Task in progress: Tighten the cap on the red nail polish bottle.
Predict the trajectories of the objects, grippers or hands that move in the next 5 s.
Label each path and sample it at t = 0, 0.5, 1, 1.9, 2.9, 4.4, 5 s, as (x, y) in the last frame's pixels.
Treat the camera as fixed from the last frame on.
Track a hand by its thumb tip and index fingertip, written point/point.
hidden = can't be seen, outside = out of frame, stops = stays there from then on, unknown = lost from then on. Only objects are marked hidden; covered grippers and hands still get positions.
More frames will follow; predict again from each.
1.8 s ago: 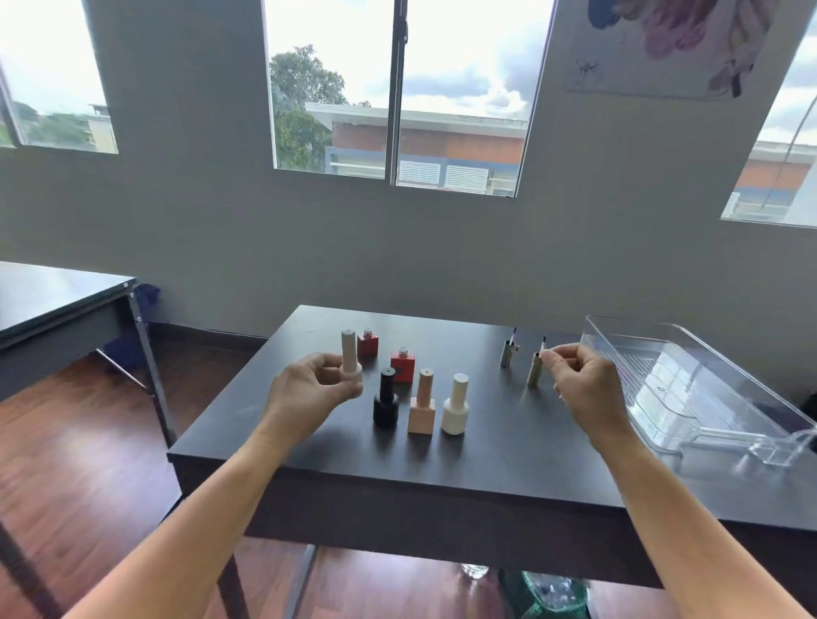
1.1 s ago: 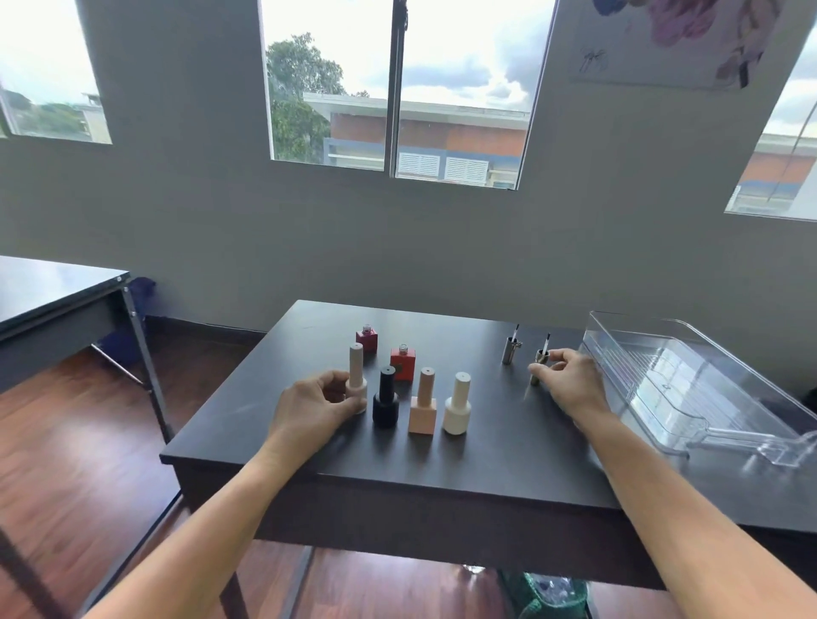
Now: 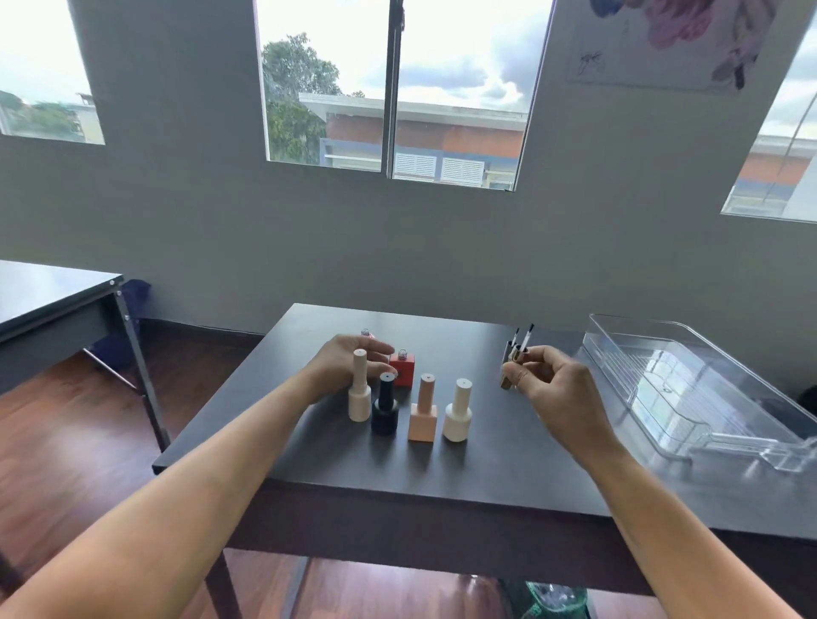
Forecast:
red nail polish bottle: (402, 371) (393, 362) (373, 309) (394, 344) (423, 382) (420, 380) (421, 388)
gold brush cap: (514, 368) (512, 363) (475, 323) (460, 344) (460, 361) (458, 376) (452, 386)
left hand: (387, 375)/(390, 358) (388, 367)/(389, 353) (371, 314)/(369, 295) (406, 355)/(401, 334) (420, 381)/(432, 361) (419, 377)/(430, 360) (424, 396)/(421, 381)
right hand: (506, 365)/(510, 363) (503, 358)/(507, 356) (483, 330)/(486, 317) (472, 349)/(467, 339) (481, 359)/(467, 348) (462, 377)/(462, 362) (458, 380)/(458, 384)

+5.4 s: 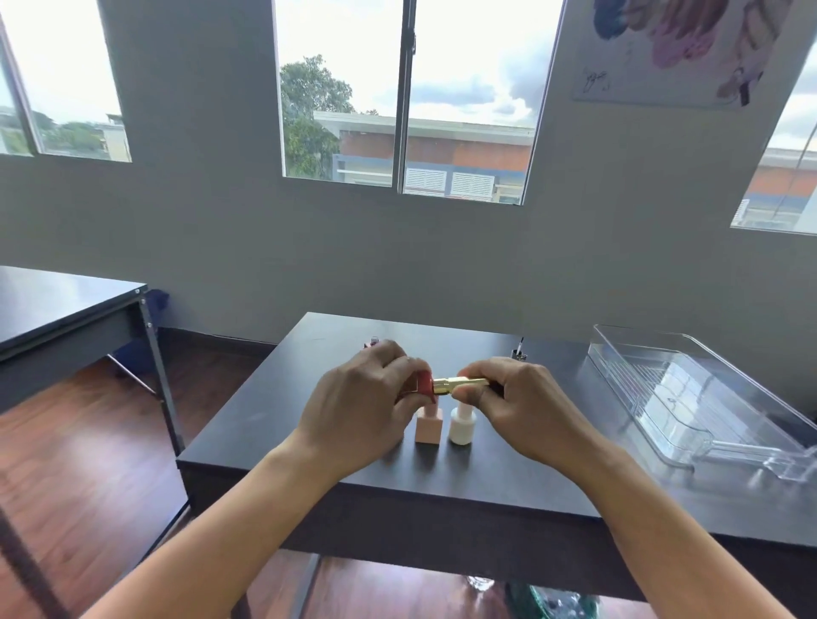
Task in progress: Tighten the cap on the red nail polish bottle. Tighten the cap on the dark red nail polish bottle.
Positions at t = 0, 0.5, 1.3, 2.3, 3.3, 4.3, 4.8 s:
red nail polish bottle: (423, 385) (351, 390) (343, 392) (341, 385) stops
dark red nail polish bottle: (370, 345) (370, 345) (370, 345) (370, 345) (314, 316) (372, 380) (390, 397)
gold brush cap: (456, 384) (360, 347) (345, 364) stops
rose gold brush cap: (517, 354) (517, 354) (512, 360) (490, 354) (431, 310) (415, 352) (419, 377)
left hand: (428, 396)/(426, 379) (355, 385)/(353, 370) (341, 400)/(342, 383) (372, 361)/(360, 338) (317, 324)/(308, 302) (378, 393)/(377, 364) (398, 413)/(401, 379)
right hand: (456, 387)/(454, 385) (509, 353)/(506, 364) (507, 369)/(525, 358) (496, 358)/(497, 357) (458, 331)/(451, 319) (434, 371)/(427, 348) (436, 394)/(434, 381)

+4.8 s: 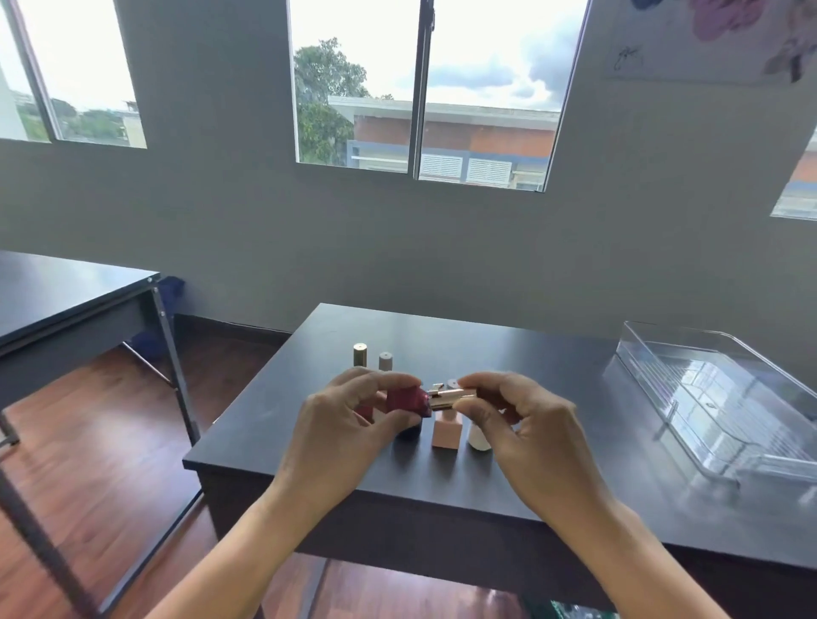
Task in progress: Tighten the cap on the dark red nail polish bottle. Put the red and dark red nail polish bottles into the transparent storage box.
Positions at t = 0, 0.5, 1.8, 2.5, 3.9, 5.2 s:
red nail polish bottle: (364, 411) (364, 411) (364, 411) (364, 411) (364, 411) (331, 391)
dark red nail polish bottle: (407, 401) (413, 416) (420, 414) (428, 419) (426, 428) (289, 401)
rose gold brush cap: (449, 398) (449, 416) (461, 416) (465, 417) (463, 425) (283, 368)
left hand: (416, 419)/(420, 383) (421, 431)/(427, 395) (428, 435)/(437, 399) (433, 433)/(442, 398) (439, 443)/(436, 415) (295, 402)/(288, 385)
right hand: (459, 400)/(456, 386) (463, 410)/(459, 392) (468, 429)/(478, 401) (463, 424)/(469, 403) (462, 428)/(459, 428) (353, 353)/(355, 359)

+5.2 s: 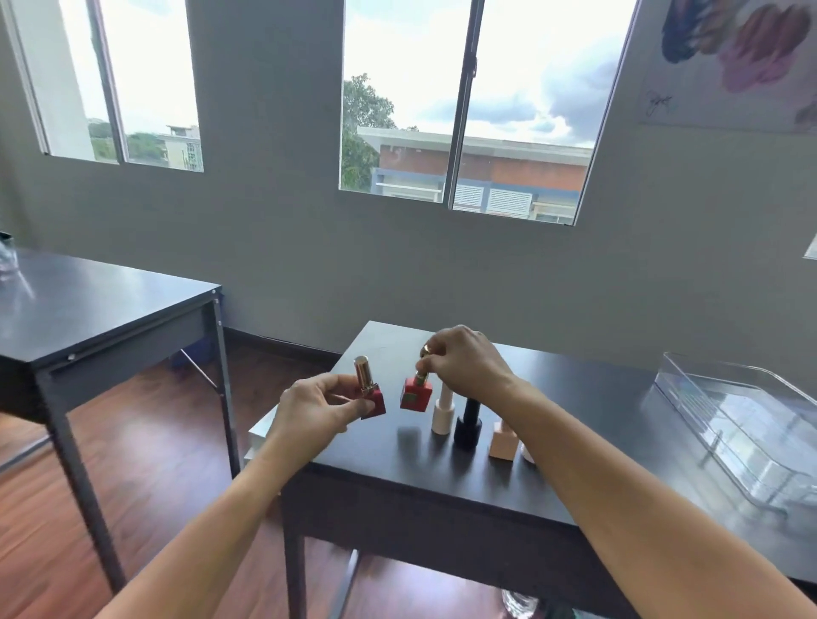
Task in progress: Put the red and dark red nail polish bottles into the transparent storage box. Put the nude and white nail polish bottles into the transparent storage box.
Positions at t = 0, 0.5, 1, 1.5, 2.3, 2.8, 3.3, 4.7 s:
red nail polish bottle: (415, 396) (570, 325) (760, 359) (729, 379) (711, 381) (702, 380) stops
dark red nail polish bottle: (371, 403) (511, 328) (702, 340) (695, 367) (679, 379) stops
gold brush cap: (423, 366) (593, 296) (779, 340) (742, 358) (721, 359) (713, 359) (723, 359) (723, 359)
rose gold brush cap: (364, 374) (511, 291) (705, 308) (707, 344) (690, 360) stops
white nail polish bottle: (529, 453) (529, 453) (529, 453) (529, 453) (529, 453) (529, 453) (529, 453) (540, 439)
left hand: (373, 405)/(369, 389) (514, 330)/(514, 310) (702, 336)/(694, 326) (704, 360)/(693, 349) (703, 353)/(690, 348) (696, 353)/(684, 346) (695, 318)/(690, 316) (522, 402)/(516, 399)
right hand: (422, 365)/(423, 371) (600, 286)/(591, 286) (780, 326)/(776, 322) (735, 352)/(734, 348) (724, 349)/(721, 347) (716, 347)/(714, 345) (720, 324)/(715, 318) (549, 414)/(539, 402)

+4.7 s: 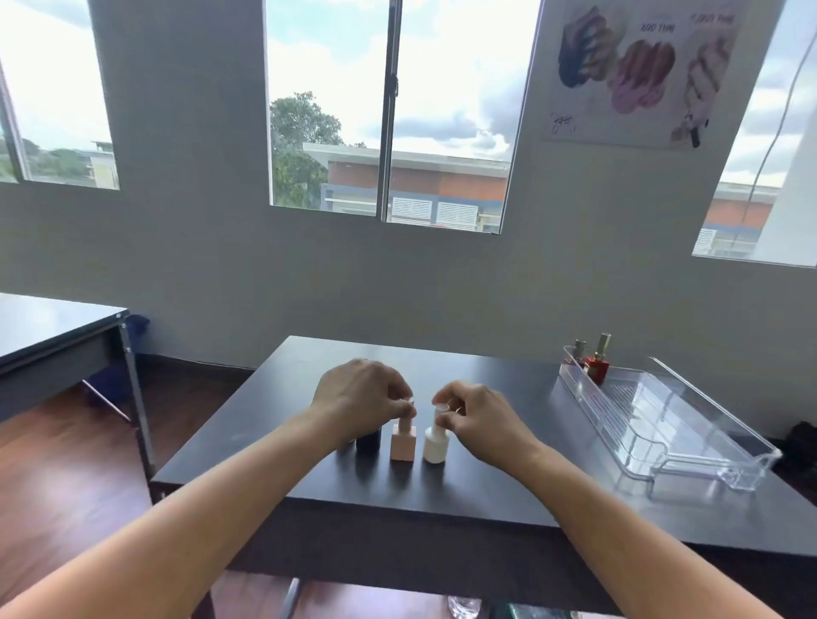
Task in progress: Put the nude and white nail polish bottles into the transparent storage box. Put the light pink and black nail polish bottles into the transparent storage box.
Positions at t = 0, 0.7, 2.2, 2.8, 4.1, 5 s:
light pink nail polish bottle: (345, 444) hidden hidden hidden (343, 417) (526, 371)
nude nail polish bottle: (403, 438) (528, 372) (622, 370) (622, 369) (622, 369) hidden
white nail polish bottle: (437, 438) (590, 363) (640, 373) stops
black nail polish bottle: (368, 442) (368, 442) hidden hidden (369, 431) (569, 382)
left hand: (414, 403)/(410, 400) (540, 341)/(538, 347) (641, 348)/(624, 340) (609, 307)/(603, 305) (355, 394)/(351, 386) (534, 345)/(527, 341)
right hand: (441, 412)/(434, 402) (611, 344)/(599, 331) (644, 353)/(641, 344) (627, 316)/(621, 312) (367, 407)/(367, 399) (584, 358)/(579, 356)

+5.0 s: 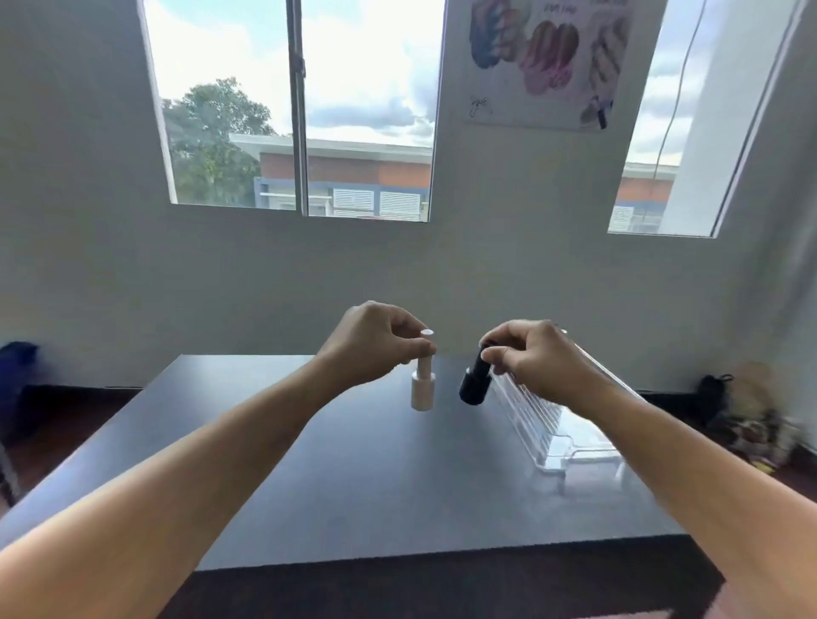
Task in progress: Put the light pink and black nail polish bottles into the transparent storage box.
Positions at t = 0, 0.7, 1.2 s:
light pink nail polish bottle: (423, 378) (553, 351) (550, 361)
black nail polish bottle: (476, 380) (576, 353) (570, 364)
left hand: (433, 347)/(426, 342) (563, 329)/(557, 328) (559, 338)/(553, 338)
right hand: (487, 355)/(483, 352) (580, 336)/(575, 332) (575, 348)/(567, 346)

